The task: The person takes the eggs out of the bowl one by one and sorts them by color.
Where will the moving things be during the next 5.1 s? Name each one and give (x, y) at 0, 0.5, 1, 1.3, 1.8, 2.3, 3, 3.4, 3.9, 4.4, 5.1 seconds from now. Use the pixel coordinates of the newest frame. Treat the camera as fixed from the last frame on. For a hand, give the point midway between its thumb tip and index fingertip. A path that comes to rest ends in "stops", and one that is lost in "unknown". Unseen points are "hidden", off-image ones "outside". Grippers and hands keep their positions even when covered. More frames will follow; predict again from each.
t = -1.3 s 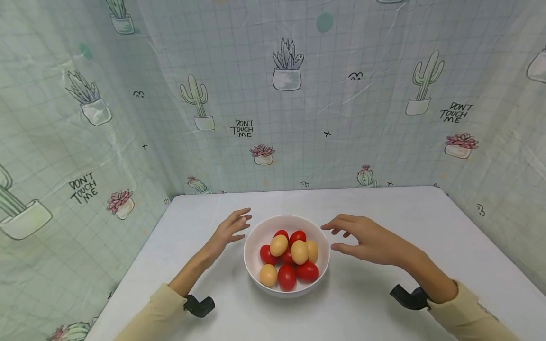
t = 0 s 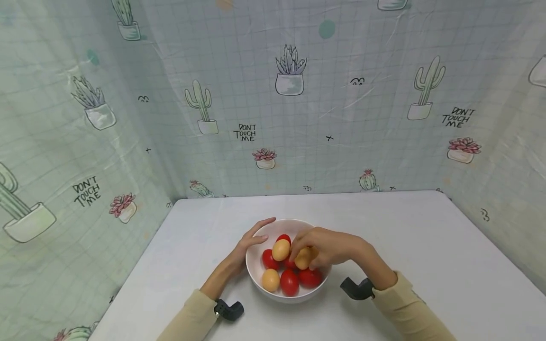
yellow egg: (302, 259) (302, 260) (302, 253) (309, 242) (330, 222) (341, 211) (341, 220) stops
right hand: (299, 268) (298, 267) (301, 260) (307, 246) (326, 223) (336, 208) (338, 219) stops

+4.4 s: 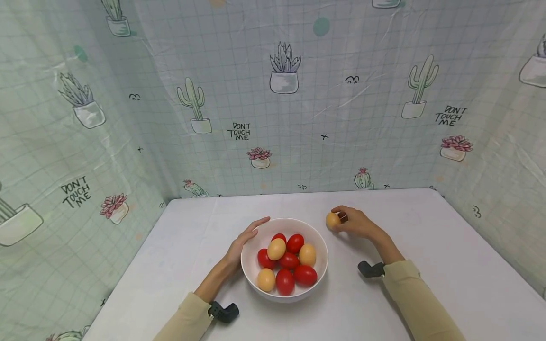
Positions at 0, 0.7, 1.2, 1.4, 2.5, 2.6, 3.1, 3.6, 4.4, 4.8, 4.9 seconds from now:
yellow egg: (276, 249) (276, 249) (276, 249) (276, 249) (276, 249) (277, 249) (275, 250) (275, 249) (277, 239) (290, 228) (296, 223)
right hand: (330, 222) (332, 219) (330, 211) (324, 209) (275, 254) (274, 256) (270, 258) (271, 258) (271, 246) (284, 233) (288, 228)

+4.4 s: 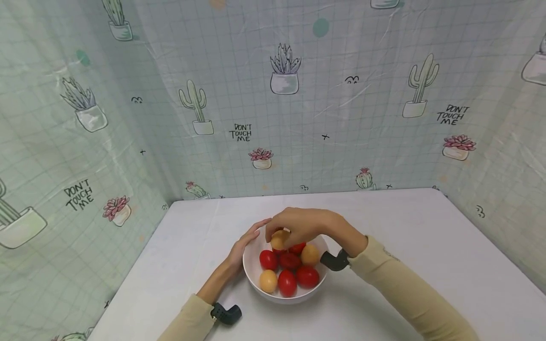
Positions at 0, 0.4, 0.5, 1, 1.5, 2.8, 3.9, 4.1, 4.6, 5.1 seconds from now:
yellow egg: (279, 241) (291, 230) (297, 225) (323, 215) (343, 208) (355, 216) (355, 221) stops
right hand: (273, 248) (286, 235) (289, 230) (316, 220) (338, 210) (351, 216) (351, 222) (351, 221) (351, 221) (354, 216)

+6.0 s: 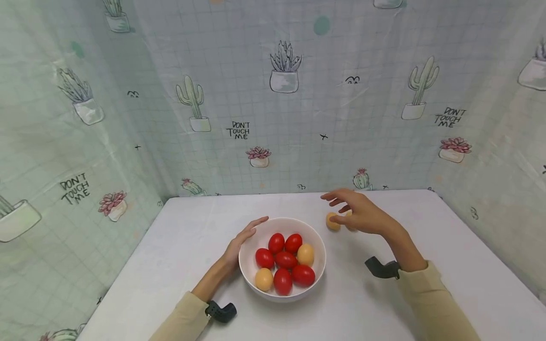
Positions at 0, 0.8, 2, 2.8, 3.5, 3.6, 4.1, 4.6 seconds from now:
yellow egg: (264, 279) (264, 279) (264, 279) (263, 281) (264, 277) (265, 275) (271, 262) (284, 242)
right hand: (325, 211) (283, 245) (262, 286) (261, 288) (262, 284) (263, 282) (266, 268) (279, 247)

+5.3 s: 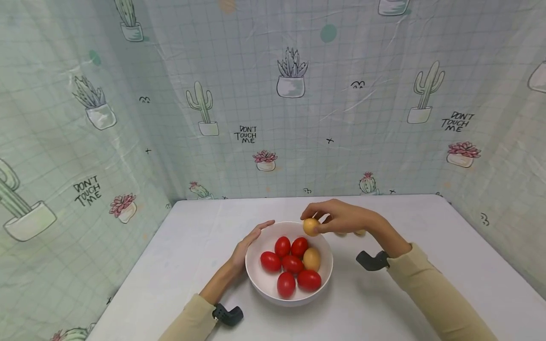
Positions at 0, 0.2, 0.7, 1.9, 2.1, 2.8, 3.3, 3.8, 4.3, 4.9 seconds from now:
yellow egg: (311, 226) (319, 224) (338, 215) (371, 212) (374, 212) (379, 218) (379, 222) stops
right hand: (305, 229) (312, 224) (330, 215) (366, 212) (370, 212) (374, 219) (374, 222) stops

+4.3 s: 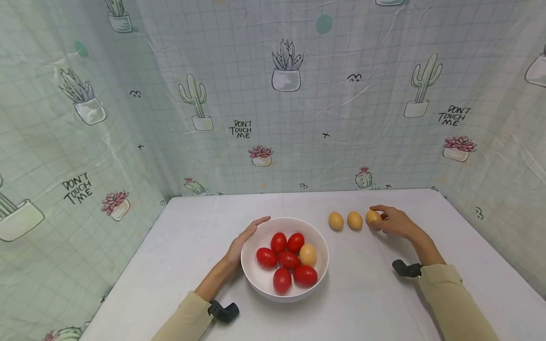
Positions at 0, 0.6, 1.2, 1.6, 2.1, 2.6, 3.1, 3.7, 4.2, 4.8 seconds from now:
right hand: (369, 217) (369, 219) (370, 219) (372, 219) (374, 215) (362, 204) (347, 207) (325, 220) (300, 227) (288, 244)

